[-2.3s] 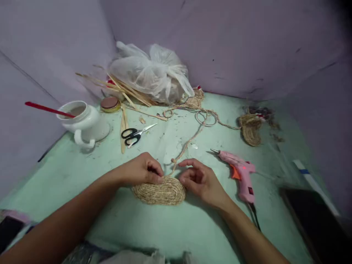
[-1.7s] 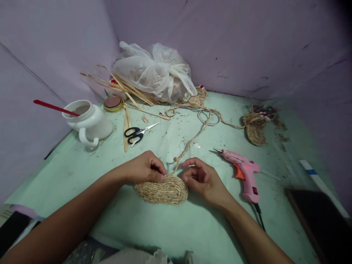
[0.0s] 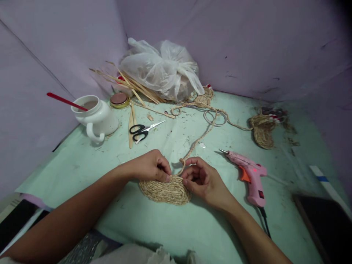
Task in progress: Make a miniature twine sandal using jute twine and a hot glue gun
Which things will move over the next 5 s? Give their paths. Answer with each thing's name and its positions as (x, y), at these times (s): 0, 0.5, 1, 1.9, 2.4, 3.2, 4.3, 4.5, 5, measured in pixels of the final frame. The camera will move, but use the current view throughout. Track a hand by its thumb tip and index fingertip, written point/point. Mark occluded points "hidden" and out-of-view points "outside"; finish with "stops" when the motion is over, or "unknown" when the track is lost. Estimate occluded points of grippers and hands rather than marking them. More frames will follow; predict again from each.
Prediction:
right hand: (182, 182)/(184, 166) (182, 183)/(183, 167) (181, 183)/(183, 166) (182, 186)/(182, 161) (183, 186)/(182, 161) (180, 185)/(181, 162) (185, 173)/(181, 172) stops

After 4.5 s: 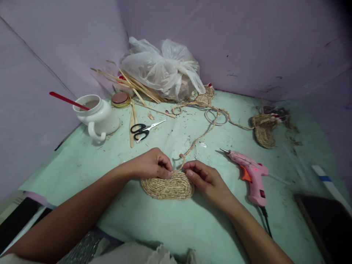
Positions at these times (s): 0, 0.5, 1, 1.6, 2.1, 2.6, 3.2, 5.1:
coiled jute twine sandal sole: (168, 186) (167, 186) (169, 181) (173, 178) (175, 158) (180, 170) (181, 169) (183, 178)
pink hot glue gun: (251, 169) (251, 169) (251, 169) (251, 169) (248, 170) (279, 178) (256, 182) hidden
left hand: (172, 178)/(171, 178) (173, 178)/(172, 178) (173, 173)/(171, 173) (177, 175)/(174, 178) (168, 151)/(172, 158) (173, 162)/(176, 165) (173, 160)/(176, 165) (178, 168)/(181, 171)
right hand: (186, 172)/(181, 171) (186, 171)/(181, 171) (187, 178)/(185, 163) (192, 173)/(192, 157) (243, 178)/(250, 182) (280, 202)/(256, 183) (264, 197)/(243, 197) unknown

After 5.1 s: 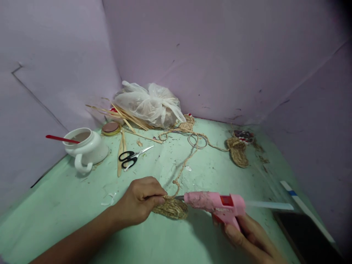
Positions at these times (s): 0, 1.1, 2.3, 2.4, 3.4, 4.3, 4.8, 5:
coiled jute twine sandal sole: (169, 208) (168, 204) (165, 199) (164, 197) (161, 193) stops
pink hot glue gun: hidden (228, 206) (237, 207) (238, 206) (235, 207) (235, 207) (247, 198) (244, 197)
left hand: (164, 197)/(168, 200) (164, 193)/(166, 197) (160, 187)/(159, 190) (159, 186)/(158, 190) (157, 182)/(158, 179) (163, 181)/(160, 178) stops

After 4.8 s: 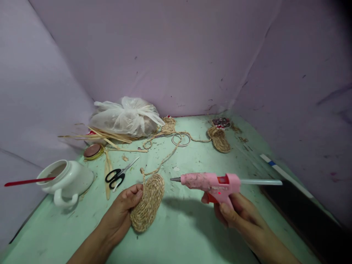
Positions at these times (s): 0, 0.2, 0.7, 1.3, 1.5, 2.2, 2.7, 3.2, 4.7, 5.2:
coiled jute twine sandal sole: (147, 203) (148, 203) (149, 206) (148, 205) (149, 204) (147, 200) (150, 227) outside (132, 236) (128, 244)
pink hot glue gun: (216, 186) (213, 186) (210, 188) (210, 189) (211, 191) (214, 184) (226, 174) (228, 178) stops
loose jute twine strand: (167, 158) (167, 158) (167, 158) (167, 158) (167, 158) (167, 158) (167, 158) (165, 176) (131, 184) (130, 214)
left hand: (148, 192)/(148, 190) (148, 193)/(148, 190) (149, 194)/(148, 194) (149, 193)/(149, 191) (149, 194)/(147, 192) (147, 190)/(145, 189) (148, 212)/(150, 217) (127, 243)/(134, 253) (130, 216)/(134, 222) (125, 222)/(132, 227)
right hand: (221, 203)/(208, 202) (219, 203)/(206, 202) (215, 203)/(205, 207) (216, 205)/(207, 211) (216, 206)/(208, 214) (218, 197)/(211, 202) (223, 175)/(224, 178) (171, 162)/(166, 169) (147, 174)/(136, 178) (147, 206)/(148, 215)

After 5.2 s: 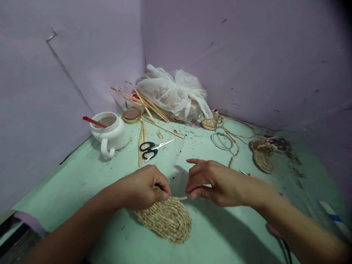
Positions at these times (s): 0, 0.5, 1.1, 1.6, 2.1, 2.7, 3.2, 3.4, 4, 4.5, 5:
coiled jute twine sandal sole: (165, 219) (178, 208) (183, 210) (185, 211) (187, 211) (189, 208) (188, 208) (188, 209) (189, 209) stops
loose jute twine strand: (184, 197) (237, 171) (238, 173) (239, 177) (239, 183) (241, 188) (235, 190) (233, 188) (229, 187) stops
left hand: (165, 198)/(168, 204) (175, 192)/(177, 199) (168, 216)/(181, 197) (171, 216)/(182, 200) (172, 211)/(186, 198) (176, 210)/(188, 197) (178, 211)/(187, 195) (180, 212)/(186, 195) (183, 214)/(186, 195) (186, 215)/(186, 194) (188, 217)/(182, 203)
right hand: (191, 194)/(189, 202) (204, 193)/(191, 192) (199, 198)/(188, 192) (208, 210)/(194, 200) (210, 213)/(201, 213) (214, 219)/(204, 218) (212, 231)/(206, 233) (210, 230)/(206, 232) (208, 237)/(201, 237) (210, 234)/(204, 236) (210, 235)/(202, 228)

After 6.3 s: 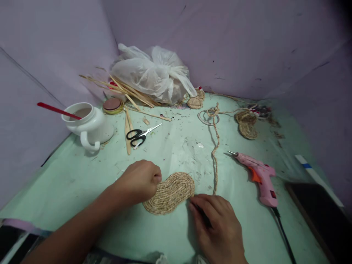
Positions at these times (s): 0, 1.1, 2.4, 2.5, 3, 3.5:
coiled jute twine sandal sole: (169, 193) (161, 200) (175, 179) stops
loose jute twine strand: (215, 155) (222, 141) stops
left hand: (157, 180)/(154, 189) (156, 167)/(152, 176) (156, 163)/(152, 174) (157, 163)/(153, 173) (157, 162)/(156, 167) (161, 159)/(163, 162)
right hand: (194, 206)/(191, 201) (187, 207)/(159, 186) (218, 208)/(206, 207) (215, 209)/(204, 207) (211, 214)/(209, 227) (210, 192)/(206, 185)

